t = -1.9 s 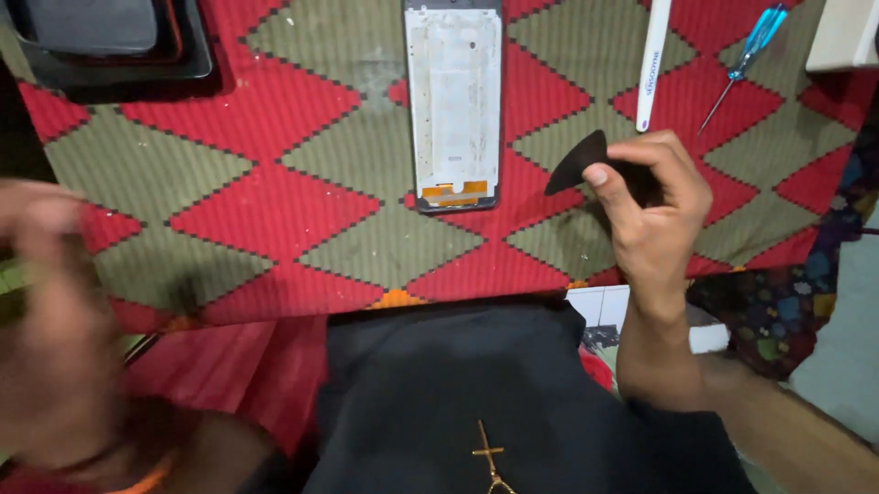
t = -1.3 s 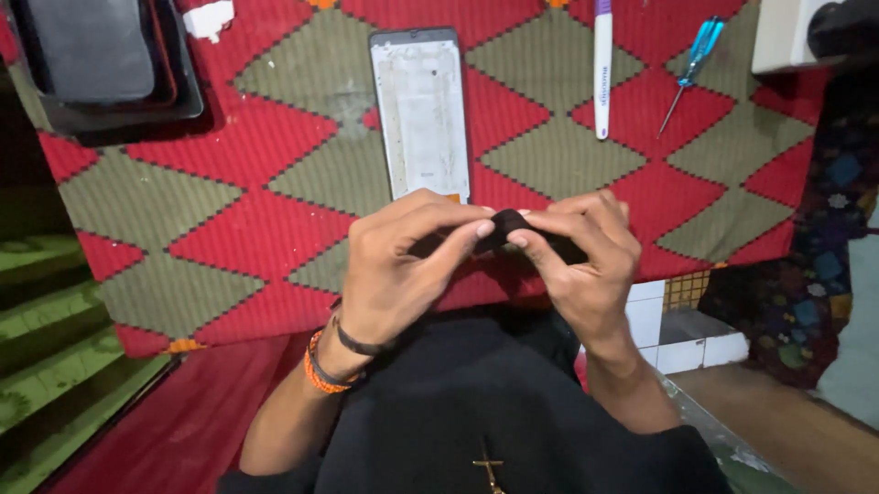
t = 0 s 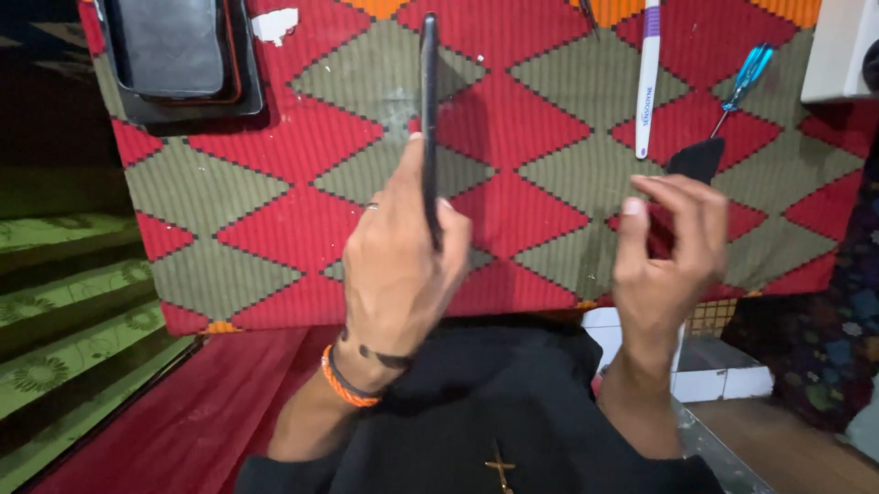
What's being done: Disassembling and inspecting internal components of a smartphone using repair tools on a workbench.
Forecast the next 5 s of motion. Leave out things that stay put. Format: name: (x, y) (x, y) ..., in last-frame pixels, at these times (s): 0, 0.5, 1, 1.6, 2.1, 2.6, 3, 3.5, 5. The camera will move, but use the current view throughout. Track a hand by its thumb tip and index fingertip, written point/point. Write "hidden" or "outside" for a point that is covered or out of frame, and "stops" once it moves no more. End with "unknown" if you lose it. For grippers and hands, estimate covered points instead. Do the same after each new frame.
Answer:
smartphone body: (430, 130) (431, 140) (373, 95) (409, 76) (408, 75) (410, 80) (402, 74) (401, 81) (369, 68)
dark blue phone back cover: hidden (431, 140) (373, 95) (408, 75) (408, 74) (410, 79) (402, 73) (401, 80) (368, 66)
black plastic pry scraper: (691, 178) (692, 177) (706, 199) (561, 75) (520, 114) (517, 119) (510, 127) (510, 132) (494, 145)
left hand: (440, 209)/(416, 141) (412, 211)/(401, 169) (376, 134)/(357, 80) (429, 95)/(405, 44) (441, 99)/(395, 45) (443, 101)/(391, 37) (435, 92)/(380, 26) (438, 100)/(378, 41) (400, 72)/(384, 32)
right hand: (641, 197)/(639, 181) (664, 185)/(680, 161) (689, 219)/(739, 182) (536, 64)/(547, 44) (499, 119)/(500, 91) (494, 122)/(496, 98) (487, 131)/(488, 119) (488, 137)/(482, 129) (478, 155)/(472, 140)

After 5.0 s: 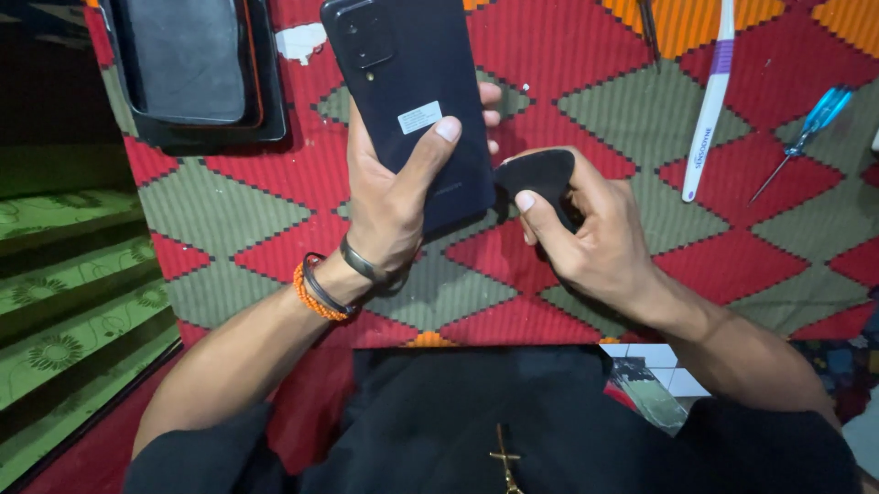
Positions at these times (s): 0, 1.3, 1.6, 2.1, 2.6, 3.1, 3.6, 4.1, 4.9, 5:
smartphone body: (412, 107) (454, 117) (455, 117) (472, 126) (470, 125) (433, 96) (464, 112) (422, 115) (501, 146) (500, 148)
dark blue phone back cover: (412, 107) (455, 117) (457, 116) (474, 126) (471, 124) (433, 95) (470, 112) (478, 119) outside outside
black plastic pry scraper: (543, 195) (565, 181) (567, 178) (560, 180) (556, 180) (504, 232) (535, 234) (585, 197) (701, 111) (699, 105)
left hand: (451, 121)/(431, 64) (490, 149)/(441, 77) (491, 146)/(443, 78) (502, 158)/(458, 85) (497, 152)/(459, 72) (410, 91)/(479, 58) (417, 106)/(434, 64) (428, 109)/(436, 61) (504, 166)/(464, 42) (485, 156)/(459, 41)
right hand: (521, 196)/(515, 177) (539, 176)/(539, 163) (541, 174)/(537, 160) (531, 188)/(535, 189) (534, 187)/(540, 180) (498, 246)/(522, 248) (495, 253)/(531, 197) (514, 213)/(524, 140) (696, 122)/(633, 144) (693, 135)/(636, 143)

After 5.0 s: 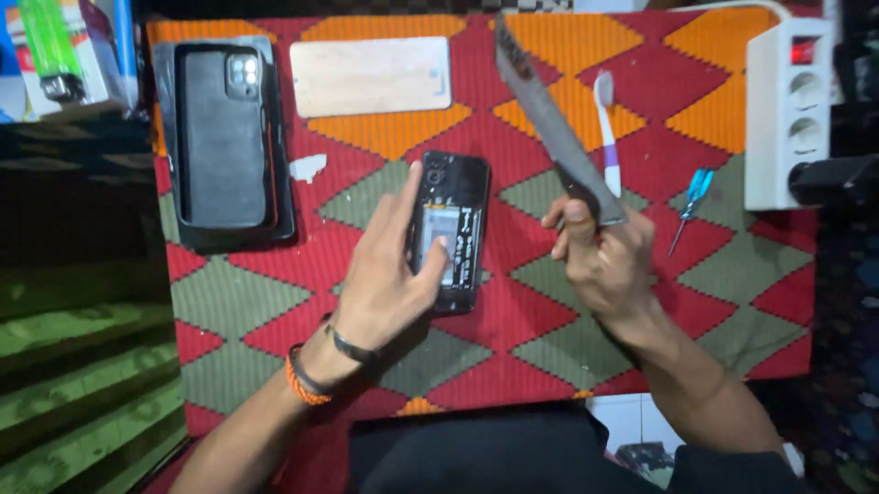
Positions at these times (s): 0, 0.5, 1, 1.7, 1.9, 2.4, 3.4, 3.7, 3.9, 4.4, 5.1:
dark blue phone back cover: (556, 123) (539, 131) (537, 132) (528, 141) (524, 145) (462, 209) (236, 316) (240, 313) (236, 314) (236, 322) (236, 322)
black plastic pry scraper: (580, 192) (577, 195) (574, 200) (570, 215) (568, 215) (553, 227) (525, 247) (525, 244) (527, 244) (636, 159) (708, 109)
left hand: (440, 239)/(412, 165) (449, 334)/(457, 219) (466, 316)/(448, 227) outside outside (465, 305)/(416, 249) (281, 346)/(185, 316) (270, 342)/(194, 318) (262, 342)/(198, 319) (459, 334)/(449, 246) (476, 311)/(488, 223)
right hand: (574, 211)/(550, 221) (563, 209)/(546, 220) (559, 211)/(540, 210) (557, 222)/(538, 201) (554, 224)/(543, 176) (509, 258)/(501, 211) (506, 240)/(518, 197) (508, 233)/(516, 195) (509, 233)/(520, 194) (612, 156)/(661, 88) (690, 113)/(724, 85)

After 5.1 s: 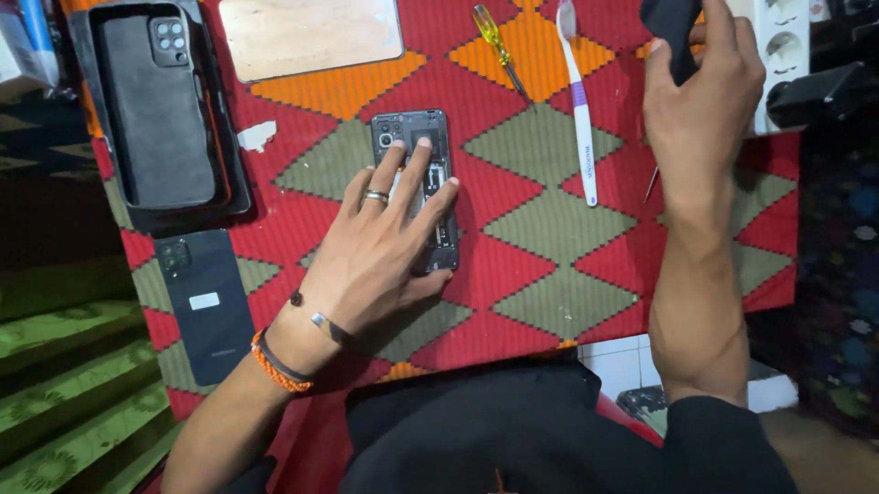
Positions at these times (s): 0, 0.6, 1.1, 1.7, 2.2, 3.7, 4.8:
black plastic pry scraper: (673, 30) hidden hidden outside stops
yellow-handled screwdriver: (501, 52) (501, 52) (501, 52) (501, 52) (510, 118) (475, 149) (474, 156)

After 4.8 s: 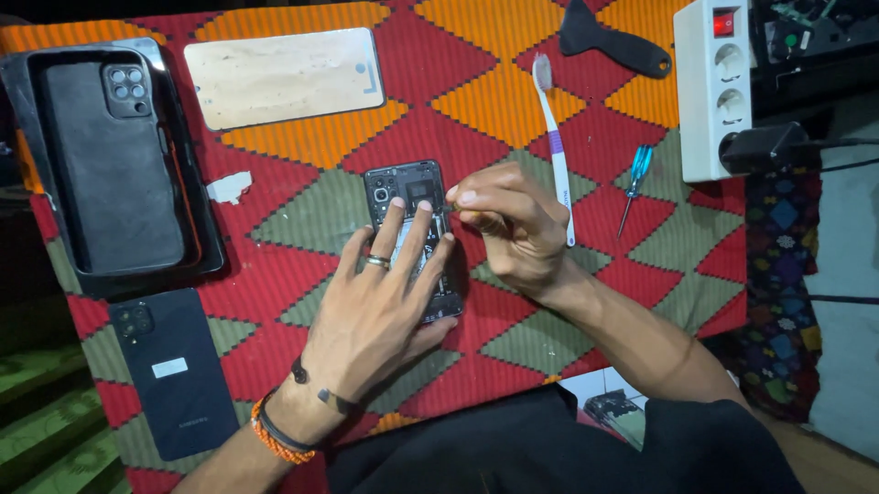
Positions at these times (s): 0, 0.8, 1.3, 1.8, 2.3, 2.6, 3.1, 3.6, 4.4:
right hand: (468, 202)/(467, 199) (463, 219)/(467, 190) (484, 196)/(472, 184) (480, 194)/(467, 170) (482, 201)/(462, 191) (474, 206)/(471, 189) (469, 206)/(479, 190) (482, 198)/(482, 181) (465, 205)/(483, 186)

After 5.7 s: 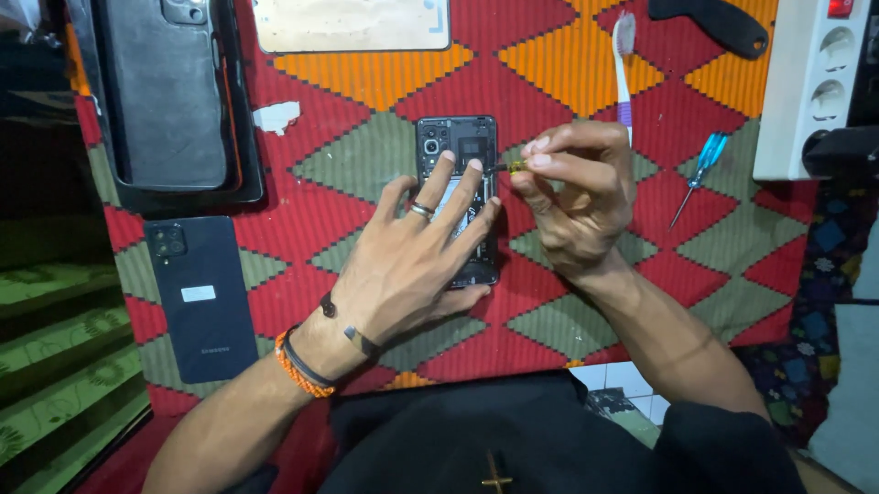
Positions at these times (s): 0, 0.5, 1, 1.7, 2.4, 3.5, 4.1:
right hand: (520, 172)/(541, 162) (537, 169)/(548, 149) (541, 177)/(540, 155) (537, 177)/(541, 164) (521, 175)/(542, 169) (529, 169)/(546, 152) (529, 174)/(532, 158)

